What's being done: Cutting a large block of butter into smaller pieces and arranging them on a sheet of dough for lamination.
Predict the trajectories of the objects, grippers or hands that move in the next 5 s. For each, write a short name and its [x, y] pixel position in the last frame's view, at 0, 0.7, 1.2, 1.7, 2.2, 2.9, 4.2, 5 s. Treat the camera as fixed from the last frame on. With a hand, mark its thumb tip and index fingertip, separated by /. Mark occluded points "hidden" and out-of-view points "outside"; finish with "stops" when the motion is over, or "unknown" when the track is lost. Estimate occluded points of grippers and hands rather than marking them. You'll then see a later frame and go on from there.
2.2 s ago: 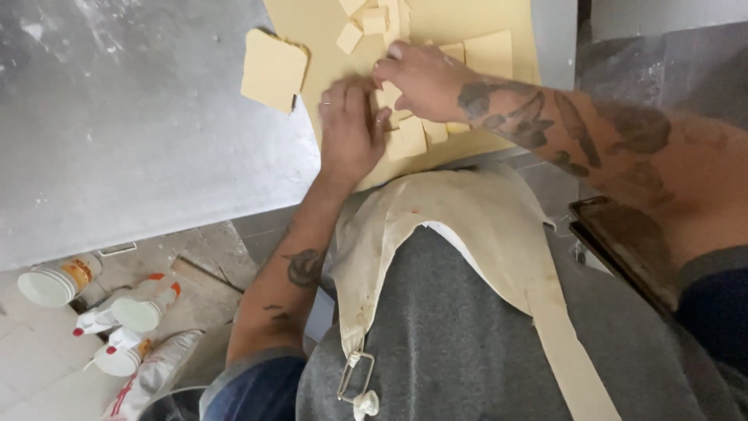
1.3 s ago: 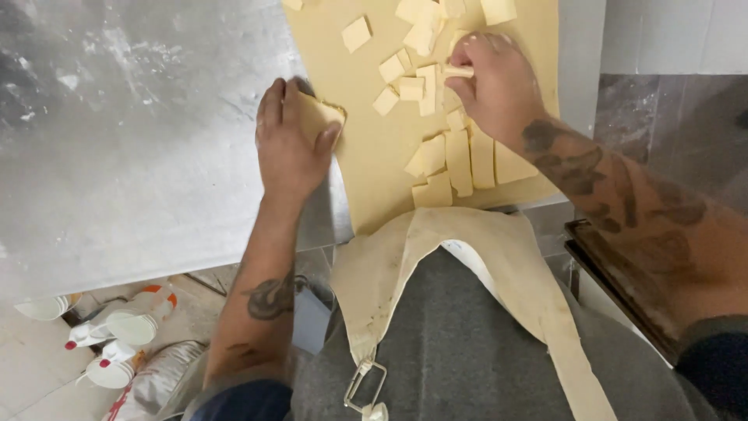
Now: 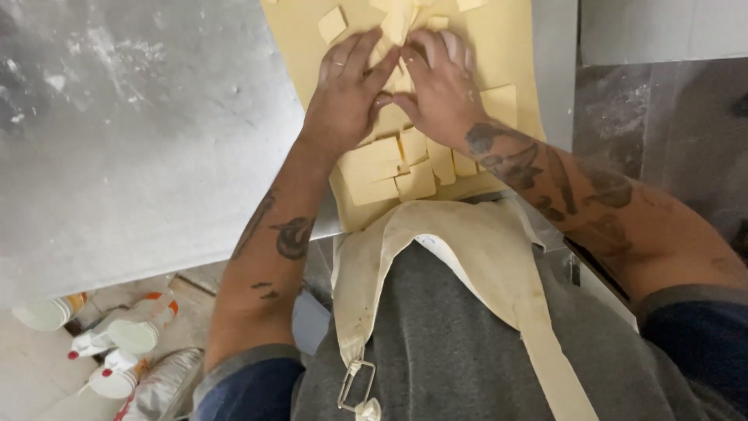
long tapered butter strip: hidden hidden hidden outside [469, 71] [479, 73] stops
small square butter piece: [332, 25] [332, 25] [332, 25] [332, 25] [379, 49] hidden hidden hidden
rectangular butter piece: [471, 3] [471, 3] [471, 3] [471, 3] [471, 3] [471, 3] [461, 5] [457, 88]
left hand: [387, 93]/[390, 49] [365, 97]/[363, 95] [372, 147]/[376, 124] [362, 121]/[356, 87] [360, 71]/[363, 47] [453, 135]/[455, 57] [372, 122]/[384, 112] [358, 124]/[354, 113]
right hand: [384, 95]/[405, 52] [405, 113]/[409, 102] [396, 117]/[394, 118] [392, 14]/[426, 11] [458, 89]/[453, 74] [467, 94]/[462, 73] [458, 18]/outside [447, 109]/[457, 68]

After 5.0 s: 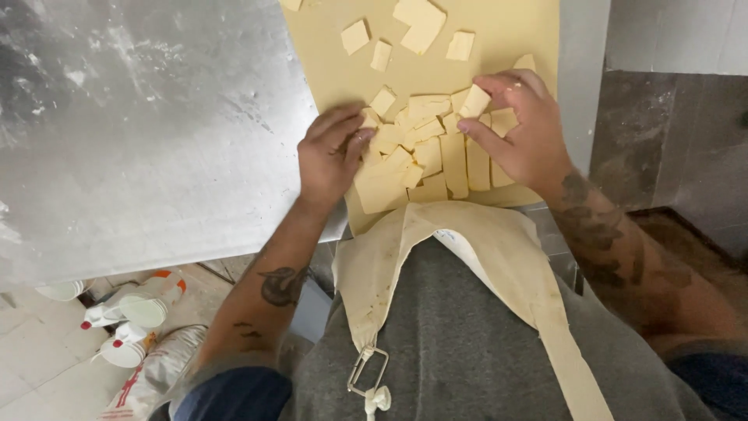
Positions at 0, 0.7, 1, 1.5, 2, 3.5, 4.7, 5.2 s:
long tapered butter strip: [503, 80] [503, 80] [503, 80] [503, 80] [503, 80] [503, 80] [507, 75] [507, 99]
small square butter piece: [355, 36] [355, 36] [359, 32] [345, 125] hidden hidden hidden hidden
rectangular butter piece: [475, 102] [387, 106] hidden hidden hidden hidden hidden hidden
left hand: [371, 130]/[368, 119] [328, 127]/[337, 104] [353, 56]/[358, 13] [351, 132]/[347, 116] [403, 63]/[377, 34] unknown
right hand: [463, 123]/[477, 81] [380, 134]/[394, 97] [377, 172]/[390, 101] [434, 152]/[441, 119] [423, 167]/[413, 162] [502, 199]/[492, 195] [555, 143]/[547, 146] [583, 156]/[567, 162]

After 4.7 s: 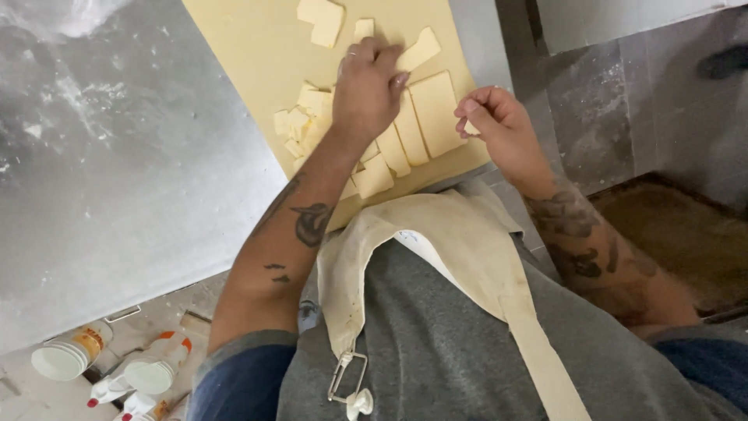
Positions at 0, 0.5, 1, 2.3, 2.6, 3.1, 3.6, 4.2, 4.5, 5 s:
long tapered butter strip: [413, 55] [419, 75] [416, 64] stops
L-shaped butter piece: [321, 20] [321, 20] [321, 20] [321, 20] [314, 15] outside [420, 27] [411, 55] [414, 58] [403, 100]
left hand: [401, 75]/[398, 47] [407, 87]/[401, 64] [453, 113]/[420, 59] [333, 117]/[332, 96] [335, 128]/[321, 90] [271, 135]/[259, 110] [307, 122]/[299, 98] [401, 73]/[399, 31] [400, 85]/[395, 40] [383, 103]/[377, 75]
right hand: [468, 103]/[463, 109] [499, 111]/[487, 121] [466, 85]/[460, 77] [372, 133]/[366, 76] [317, 37]/outside [349, 12]/[348, 11] [407, 33]/[394, 6] [408, 67]/[414, 37] [413, 78]/[412, 35] [416, 98]/[407, 81]

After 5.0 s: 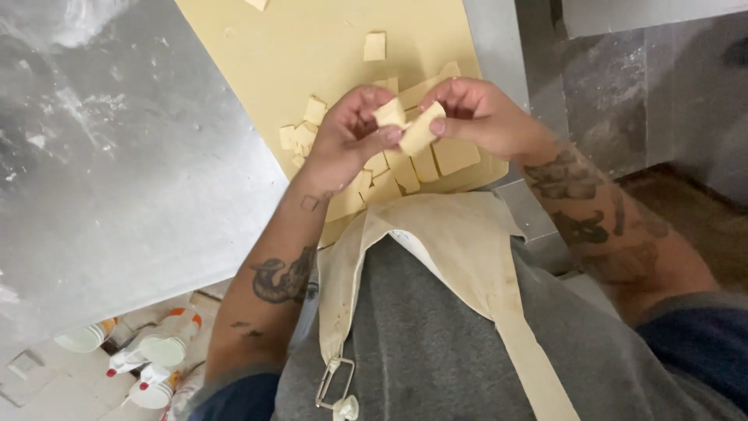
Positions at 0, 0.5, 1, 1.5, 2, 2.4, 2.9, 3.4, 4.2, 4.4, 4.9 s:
L-shaped butter piece: [418, 126] [486, 90] [437, 147] [396, 122] [338, 89] hidden hidden hidden hidden hidden hidden
small square butter piece: hidden hidden hidden hidden hidden outside [271, 46] [290, 101] [446, 51] [443, 59] hidden
thick rectangular butter piece: hidden hidden hidden hidden hidden hidden hidden hidden hidden [271, 4] [337, 109]
left hand: [398, 129]/[392, 99] [420, 68]/[421, 54] [433, 161]/[422, 127] [266, 168]/[241, 157] [299, 119]/[301, 105] [324, 136]/[302, 110] [263, 18]/outside [301, 105]/[279, 91] outside outside [344, 116]/[330, 95]
right hand: [432, 123]/[423, 103] [497, 87]/[495, 73] [447, 155]/[451, 129] [396, 134]/[391, 105] [330, 107]/[331, 84] [334, 166]/[326, 88] [383, 62]/[380, 41] [347, 125]/[348, 83] [454, 43]/[456, 35] [435, 59]/[434, 60] [437, 92]/[433, 74]

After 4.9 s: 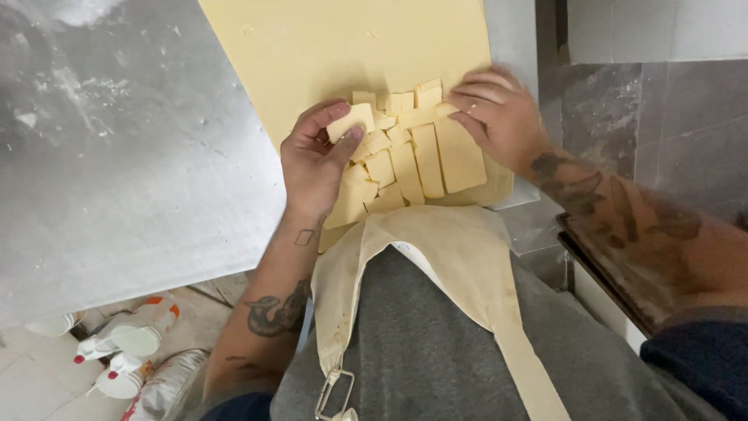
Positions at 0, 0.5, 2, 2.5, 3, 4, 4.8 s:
thick rectangular butter piece: [351, 123] [311, 153] hidden hidden hidden hidden hidden
left hand: [357, 129]/[345, 109] [317, 164]/[298, 142] [482, 53]/outside unknown
right hand: [449, 114]/[446, 96] [453, 108]/[447, 85] [491, 109]/[494, 95] [540, 127]/[538, 120] [555, 182]/[550, 178] [521, 200]/[506, 193] [533, 177]/[512, 168]

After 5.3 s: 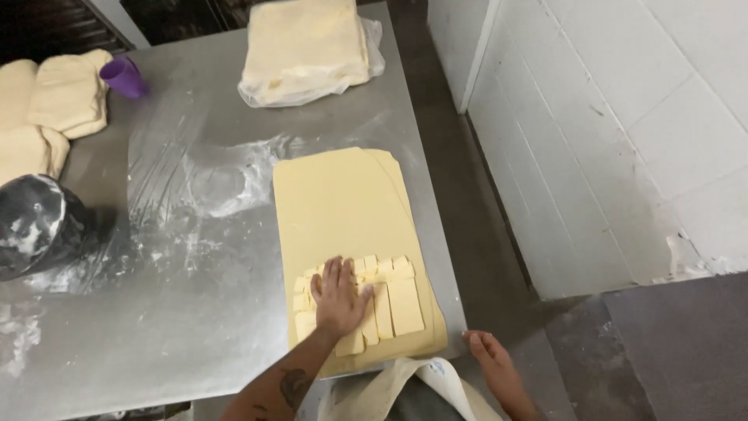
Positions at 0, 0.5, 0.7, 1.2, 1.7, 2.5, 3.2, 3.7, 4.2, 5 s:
rolled dough sheet: [353, 251] [353, 251] [353, 251] [353, 251] [353, 251] [353, 251] [349, 247] [358, 251] [339, 247] [359, 304]
left hand: [374, 287]/[347, 262] [371, 269]/[360, 255] [368, 256]/[349, 232] [378, 295]/[368, 263] [366, 299]/[357, 271] outside/[304, 402] [285, 189]/[269, 184] [306, 184]/[302, 180] [259, 255]/[254, 249] [304, 377]/[302, 374]
right hand: [475, 337]/[464, 339] [483, 347]/[475, 354] [501, 399]/[498, 413] outside outside outside/[458, 415] [398, 207]/[414, 197] [373, 181]/[393, 182] [409, 253]/[404, 242] [422, 355]/[418, 341]

